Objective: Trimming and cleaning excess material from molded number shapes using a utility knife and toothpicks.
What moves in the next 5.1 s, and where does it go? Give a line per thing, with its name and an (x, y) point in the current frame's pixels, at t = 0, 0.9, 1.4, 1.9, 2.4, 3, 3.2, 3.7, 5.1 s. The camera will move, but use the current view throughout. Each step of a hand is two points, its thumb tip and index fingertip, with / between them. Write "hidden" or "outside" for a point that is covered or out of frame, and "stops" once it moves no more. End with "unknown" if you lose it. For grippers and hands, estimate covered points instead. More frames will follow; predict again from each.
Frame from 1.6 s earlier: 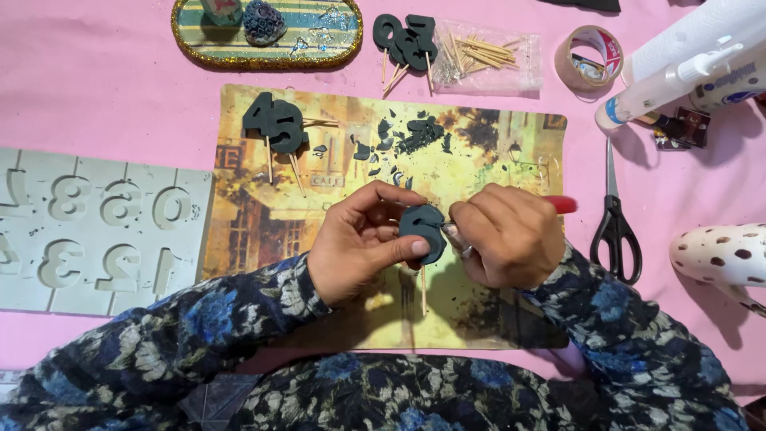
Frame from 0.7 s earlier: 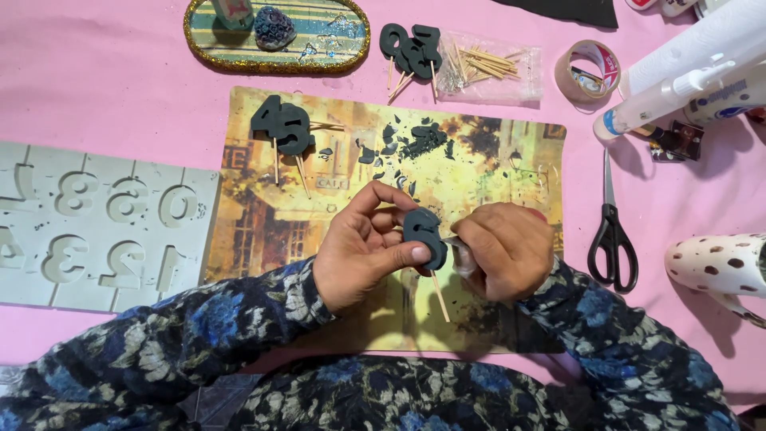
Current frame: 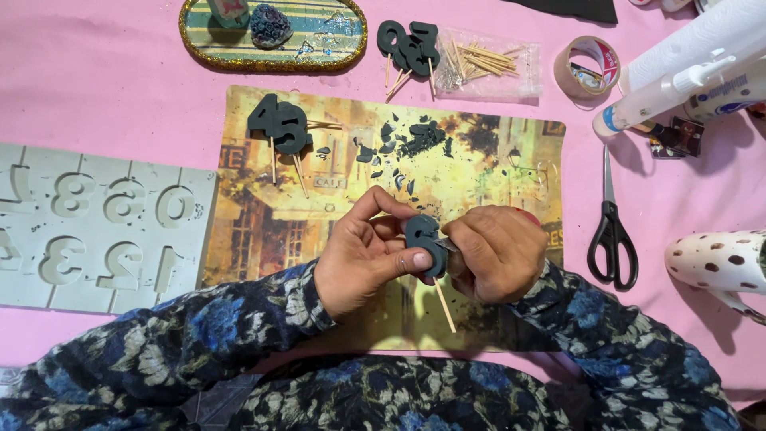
left hand: (426, 251)/(410, 213) (430, 252)/(418, 207) (431, 255)/(422, 213) (432, 254)/(426, 210) (434, 256)/(428, 206) (435, 260)/(433, 217) (436, 260)/(433, 218) (432, 252)/(426, 204) (434, 259)/(429, 212)

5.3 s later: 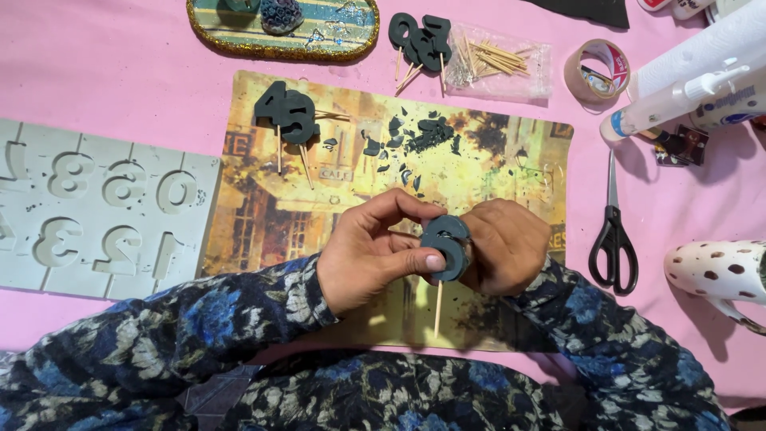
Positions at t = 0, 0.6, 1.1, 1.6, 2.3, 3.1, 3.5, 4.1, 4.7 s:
black molded number 6 on a toothpick: (445, 248) (438, 238) (403, 205) (415, 200) (426, 212) (441, 237) (443, 237) (443, 243) (445, 247)
red-handled utility knife: (503, 242) (500, 239) (518, 223) (511, 229) (524, 217) (503, 235) stops
left hand: (442, 256)/(437, 213) (442, 247)/(438, 203) (403, 204)/(418, 182) (416, 210)/(414, 176) (427, 219)/(415, 190) (441, 245)/(431, 203) (442, 248)/(431, 205) (442, 252)/(432, 209) (442, 259)/(434, 212)
right hand: (455, 248)/(453, 227) (461, 243)/(453, 225) (451, 219)/(469, 208) (465, 216)/(476, 211) (483, 204)/(476, 191) (452, 253)/(461, 218) (448, 273)/(459, 215) (446, 282)/(449, 224) (446, 273)/(451, 232)

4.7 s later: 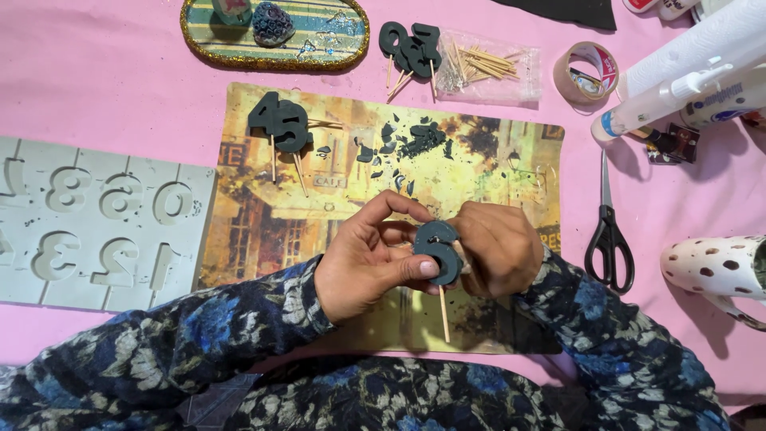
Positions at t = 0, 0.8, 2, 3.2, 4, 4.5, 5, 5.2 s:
black molded number 6 on a toothpick: (437, 251) (424, 227) (424, 237) (424, 238) (423, 237) (423, 237) (412, 230) (410, 233)
red-handled utility knife: (493, 243) (493, 250) (483, 256) (480, 260) (479, 258) (479, 258) (484, 234) (485, 237)
left hand: (434, 263)/(426, 218) (416, 222)/(425, 190) (415, 233)/(424, 207) (415, 237)/(424, 212) (414, 236)/(422, 213) (414, 235)/(422, 211) (412, 229)/(416, 194) (413, 237)/(405, 197)
right hand: (438, 277)/(443, 236) (468, 214)/(458, 245) (466, 226)/(439, 245) (461, 234)/(437, 252) (461, 231)/(455, 252) (455, 248)/(449, 254) (449, 235)/(469, 227) (465, 219)/(465, 228)

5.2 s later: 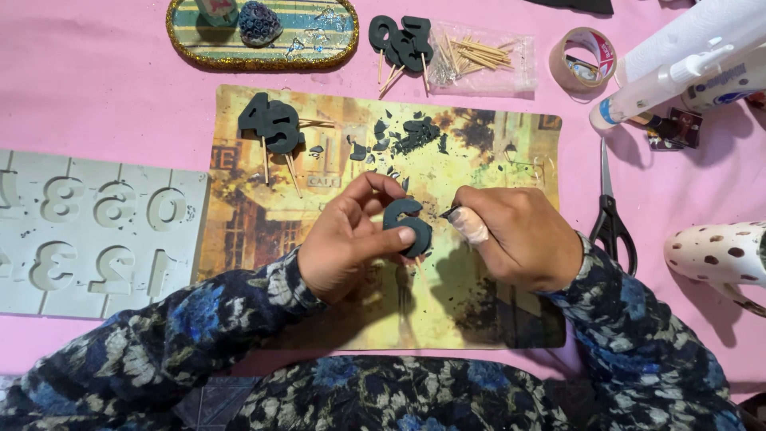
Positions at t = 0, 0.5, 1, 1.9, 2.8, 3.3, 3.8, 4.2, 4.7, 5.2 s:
black molded number 6 on a toothpick: (407, 227) (414, 222) (418, 233) (422, 237) (420, 234) (420, 231) (420, 230) (410, 219) (408, 226) (413, 231)
red-handled utility knife: (483, 230) (473, 233) (463, 238) (459, 245) (459, 244) (457, 239) (456, 240) (463, 236) (477, 241) (475, 243)
left hand: (410, 232)/(401, 191) (413, 230)/(408, 186) (419, 237)/(417, 196) (418, 241)/(418, 201) (416, 237)/(417, 199) (416, 236)/(417, 198) (415, 234)/(418, 199) (407, 222)/(410, 190) (407, 223)/(408, 207) (412, 233)/(411, 210)
right hand: (462, 212)/(463, 221) (446, 252)/(456, 237) (425, 261)/(431, 246) (420, 264)/(447, 260) (414, 259)/(436, 260) (420, 251)/(436, 245) (418, 249)/(430, 248) (441, 245)/(450, 234) (456, 228)/(426, 216) (451, 225)/(415, 224)

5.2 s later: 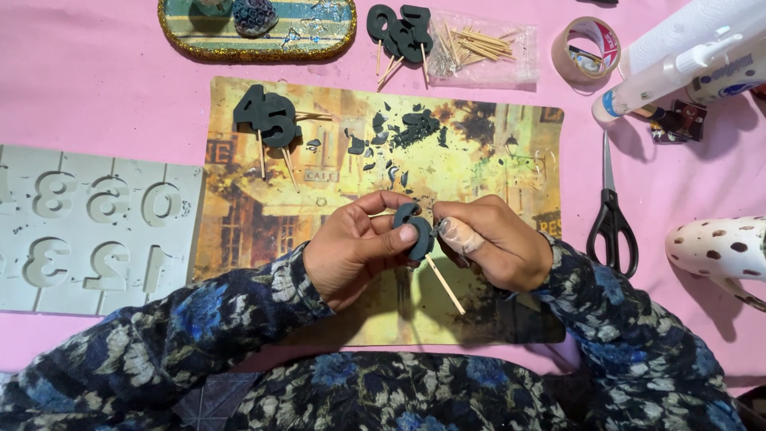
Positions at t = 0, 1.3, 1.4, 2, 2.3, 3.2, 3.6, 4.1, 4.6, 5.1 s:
black molded number 6 on a toothpick: (414, 231) (402, 222) (406, 225) (415, 242) (421, 247) (416, 242) (417, 240) (425, 251) (427, 258) (416, 240)
red-handled utility knife: (476, 243) (483, 218) (483, 224) (483, 249) (479, 247) (480, 255) (498, 236) (483, 248) (482, 249) (496, 242)
left hand: (413, 233)/(412, 210) (408, 219)/(407, 187) (410, 224)/(409, 195) (416, 236)/(412, 214) (420, 242)/(414, 218) (418, 234)/(413, 213) (416, 233)/(406, 213) (426, 243)/(415, 218) (427, 251)/(418, 226) (420, 233)/(408, 202)
right hand: (453, 225)/(416, 224) (447, 216)/(462, 208) (444, 225)/(451, 220) (461, 227)/(454, 244) (457, 224)/(450, 241) (457, 246)/(449, 267) (464, 236)/(459, 221) (443, 251)/(449, 226) (433, 268)/(443, 227) (463, 240)/(457, 227)

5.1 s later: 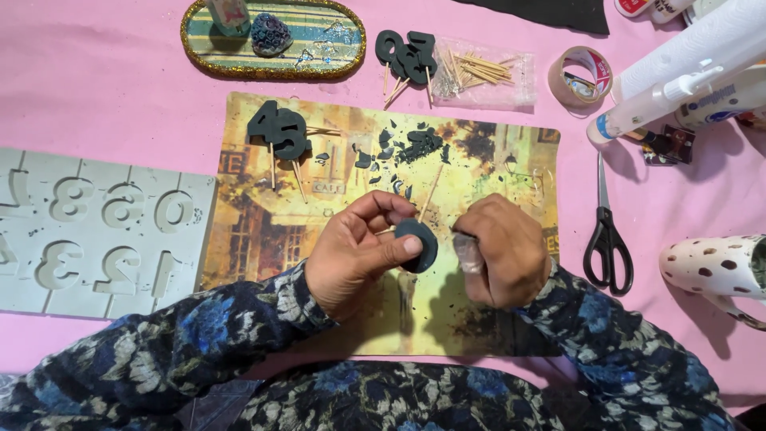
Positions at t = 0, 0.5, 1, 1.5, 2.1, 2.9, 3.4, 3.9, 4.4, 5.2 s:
black molded number 6 on a toothpick: (415, 245) (412, 240) (412, 240) (411, 235) (407, 212) (440, 220) (425, 217) (413, 214) (407, 215) (416, 236)
red-handled utility knife: (493, 248) (490, 274) (495, 252) (488, 250) (516, 234) (511, 272) (513, 258) (494, 261) (491, 267) (494, 256)
left hand: (420, 238)/(409, 210) (417, 236)/(404, 213) (412, 232)/(406, 209) (415, 223)/(417, 203) (394, 228)/(401, 207) (427, 223)/(436, 197) (417, 217)/(421, 193) (412, 216)/(406, 194) (378, 198)/(407, 194) (414, 231)/(413, 231)
right hand: (461, 246)/(455, 234) (456, 282)/(432, 215) (484, 218)/(455, 220) (461, 224)/(466, 248) (477, 231)/(484, 220) (486, 226)/(476, 247) (490, 222)/(478, 236) (477, 217)/(468, 243) (475, 229)/(473, 251) (441, 237)/(432, 220)

